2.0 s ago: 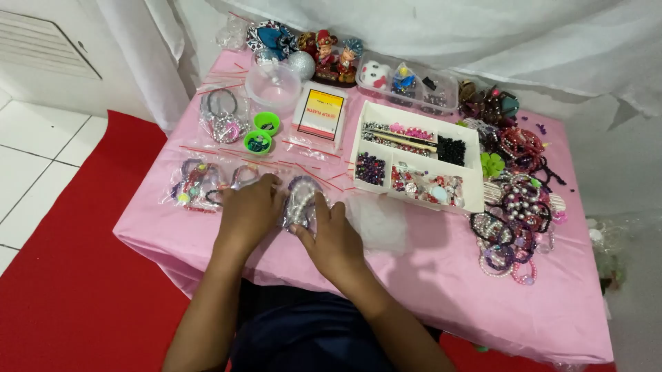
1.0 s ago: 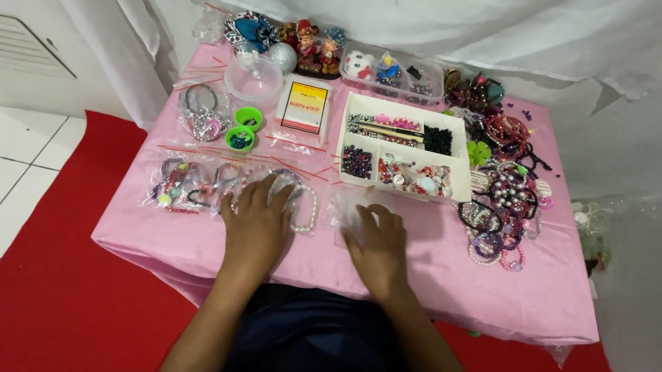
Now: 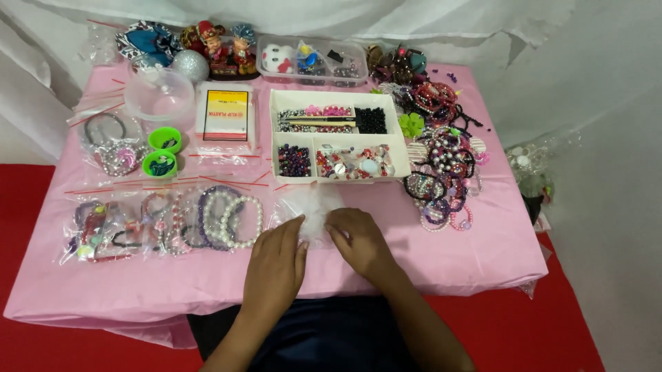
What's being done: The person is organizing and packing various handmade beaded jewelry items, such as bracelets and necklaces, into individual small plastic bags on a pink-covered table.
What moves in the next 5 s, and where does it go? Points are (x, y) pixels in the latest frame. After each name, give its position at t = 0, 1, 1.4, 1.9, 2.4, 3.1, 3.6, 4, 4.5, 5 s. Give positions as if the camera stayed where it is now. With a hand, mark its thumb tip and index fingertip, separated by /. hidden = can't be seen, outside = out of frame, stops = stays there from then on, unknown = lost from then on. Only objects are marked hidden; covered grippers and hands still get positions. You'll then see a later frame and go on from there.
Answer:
small clear zip bag with red seal: (310, 214) (317, 216) (329, 225) (337, 245) (361, 256) (340, 267) (339, 265) (324, 257) (349, 257) (342, 256)
left hand: (305, 243)/(302, 219) (313, 247)/(296, 213) (320, 252)/(303, 213) (314, 249)/(300, 213) (317, 256)/(321, 228) (342, 270)/(337, 266) (336, 262)/(332, 264) (314, 255)/(306, 255) (348, 283)/(338, 272) (315, 260)/(308, 268)
right hand: (329, 227)/(325, 225) (338, 246)/(332, 238) (368, 240)/(355, 223) (352, 268)/(343, 268) (386, 233)/(388, 237) (332, 274)/(333, 257) (348, 256)/(339, 255) (349, 257)/(323, 247) (350, 253)/(336, 234) (376, 251)/(366, 244)

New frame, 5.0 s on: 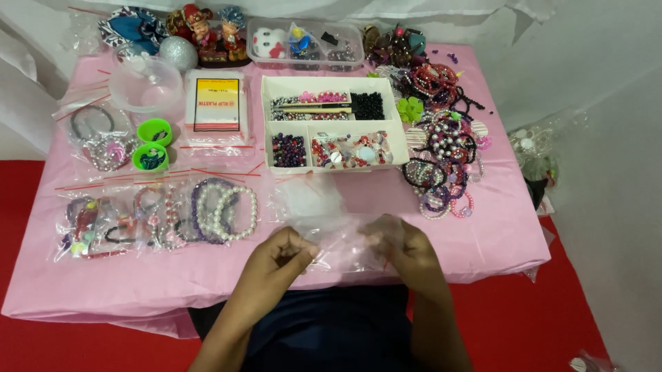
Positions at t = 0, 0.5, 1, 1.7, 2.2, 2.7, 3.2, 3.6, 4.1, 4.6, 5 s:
small clear zip bag with red seal: (341, 246) (331, 250) (325, 237) (324, 225) (322, 211) (297, 210) stops
bunch of dark purple and silver bead bracelets: (449, 141) (449, 141) (449, 141) (449, 141) (449, 141) (462, 138) (492, 146) (528, 133) (503, 163) stops
tangled bunch of jewelry with striped discs: (429, 132) (429, 132) (429, 132) (429, 132) (429, 132) (429, 132) (429, 132) (429, 132) (436, 132) (461, 133) (490, 120)
silver bead necklace with pink flowers: hidden hidden hidden hidden hidden hidden hidden hidden hidden (484, 117) (523, 87)
left hand: (314, 250)/(307, 258) (346, 291)/(331, 220) (343, 257)/(324, 203) (328, 244)/(321, 240) (315, 230)/(327, 198) (388, 269)/(397, 263) (390, 261)/(397, 256) (429, 221)/(433, 206) (433, 207)/(444, 187) (429, 210)/(441, 186) (426, 208)/(436, 183)
right hand: (376, 240)/(366, 233) (344, 242)/(340, 246) (355, 251)/(336, 236) (358, 241)/(349, 234) (362, 233)/(355, 224) (455, 144)/(471, 122) (476, 132)/(479, 127) (503, 121)/(508, 110) (437, 156)/(453, 111) (471, 134)/(474, 125) (515, 114)/(512, 97)

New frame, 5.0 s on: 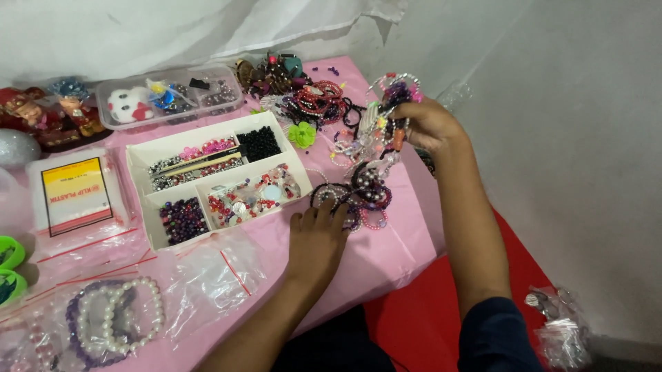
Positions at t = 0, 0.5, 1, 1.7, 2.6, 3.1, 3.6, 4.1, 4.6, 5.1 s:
small clear zip bag with red seal: (214, 280) (214, 280) (214, 280) (214, 280) (214, 280) (214, 280) (214, 280) (214, 280) (214, 280) (222, 292)
tangled bunch of jewelry with striped discs: (379, 126) (361, 144) (354, 172) (355, 181) (347, 193) stops
silver bead necklace with pink flowers: (394, 91) (378, 97) (374, 144) (362, 164) (368, 182) (362, 176) (315, 222) (263, 272) (290, 224) (272, 248)
left hand: (344, 231)/(344, 205) (344, 230)/(345, 205) (339, 226)/(343, 208) (344, 220)/(352, 216) (341, 206)/(332, 168) (320, 191)/(331, 194) (242, 228)/(275, 188) (208, 298)/(216, 282) (205, 293)/(198, 264) (214, 293)/(214, 279)
right hand: (395, 117)/(388, 101) (369, 116)/(357, 110) (371, 154)/(369, 143) (366, 145)/(350, 152) (385, 166)/(378, 168) (419, 148)/(395, 151) (369, 201)/(357, 203) (314, 254)/(306, 249) (308, 205)/(299, 204) (290, 225)/(280, 223)

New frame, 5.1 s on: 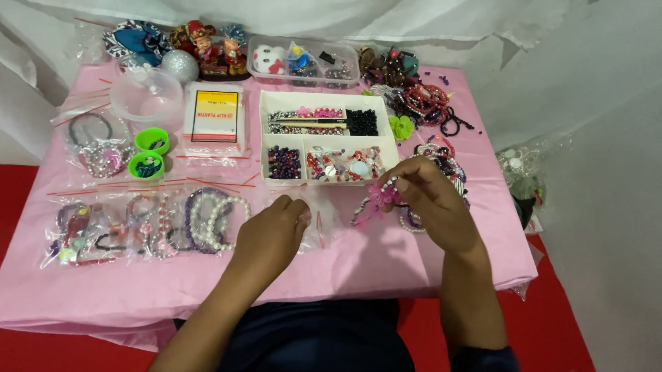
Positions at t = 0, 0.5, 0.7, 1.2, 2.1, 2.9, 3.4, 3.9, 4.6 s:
small clear zip bag with red seal: (307, 227) (318, 238) (330, 247) (329, 240) (308, 233) (324, 225) (307, 225) (307, 233) (308, 244)
silver bead necklace with pink flowers: (376, 198) (405, 182) (398, 181) (375, 194) (384, 177) (336, 237) (339, 243) (358, 200) (345, 234)
left hand: (303, 224)/(303, 215) (323, 230)/(308, 230) (329, 230)/(339, 230) (334, 240)/(322, 237) (293, 227)/(288, 233) (333, 222)/(340, 217) (320, 213)/(324, 208) (310, 222)/(312, 217) (319, 233)/(317, 226)
right hand: (400, 183)/(391, 180) (448, 148)/(433, 139) (441, 143)/(425, 134) (412, 157)/(391, 156) (402, 159)/(396, 159) (368, 217)/(359, 206) (333, 222)/(322, 218) (370, 177)/(355, 184) (348, 223)/(335, 226)

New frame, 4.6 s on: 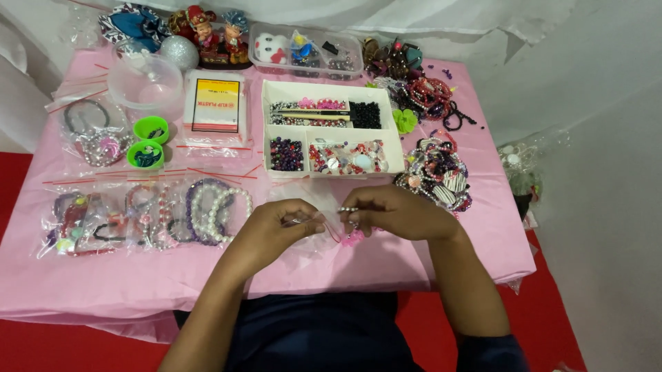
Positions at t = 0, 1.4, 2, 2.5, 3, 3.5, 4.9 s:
small clear zip bag with red seal: (313, 236) (313, 251) (302, 246) (316, 259) (315, 256) (322, 249) (317, 248)
silver bead necklace with pink flowers: (351, 226) (345, 232) (338, 222) (343, 222) (338, 219) (328, 217) (330, 230)
left hand: (324, 225)/(322, 218) (327, 221)/(324, 213) (311, 217)/(314, 209) (325, 235)/(326, 230) (328, 232)/(325, 221) (332, 222)/(332, 209) (324, 221)/(326, 209)
right hand: (353, 215)/(341, 218) (337, 236)/(337, 218) (346, 227)/(343, 207) (354, 228)/(343, 214) (345, 220)/(335, 209) (338, 222)/(341, 201) (335, 200)/(327, 199)

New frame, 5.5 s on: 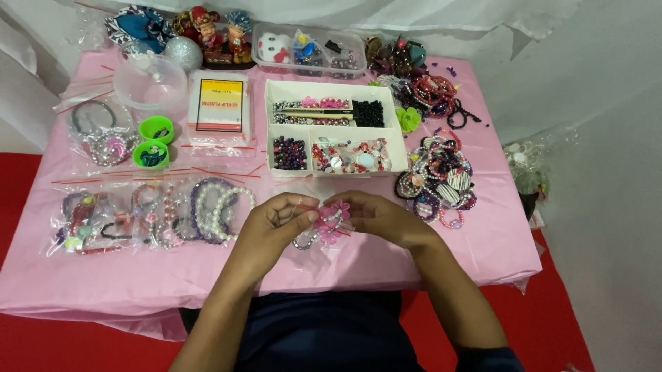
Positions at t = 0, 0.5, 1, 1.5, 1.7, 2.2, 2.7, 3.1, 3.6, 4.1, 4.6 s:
small clear zip bag with red seal: (313, 243) (310, 248) (319, 251) (324, 254) (328, 253) (325, 268) (325, 268) (325, 262) (323, 250) (319, 256) (322, 238)
silver bead necklace with pink flowers: (328, 223) (329, 221) (334, 216) (335, 219) (334, 220) (334, 237) (331, 245) (331, 243) (330, 231) (327, 239) (324, 215)
left hand: (316, 215)/(318, 201) (312, 215)/(312, 203) (329, 235)/(325, 211) (331, 233)/(332, 219) (332, 229)/(337, 211) (333, 236)/(345, 218) (332, 232)/(344, 214) (335, 227)/(342, 207) (330, 233)/(327, 217) (327, 227)/(331, 221) (321, 224)/(323, 203)
right hand: (343, 224)/(327, 203) (355, 212)/(346, 203) (358, 190)/(352, 194) (351, 199)/(338, 185) (350, 200)/(339, 191) (341, 213)/(334, 205) (342, 222)/(333, 213) (337, 220)/(333, 214) (343, 216)/(340, 207) (337, 222)/(329, 216) (335, 181)/(334, 176)

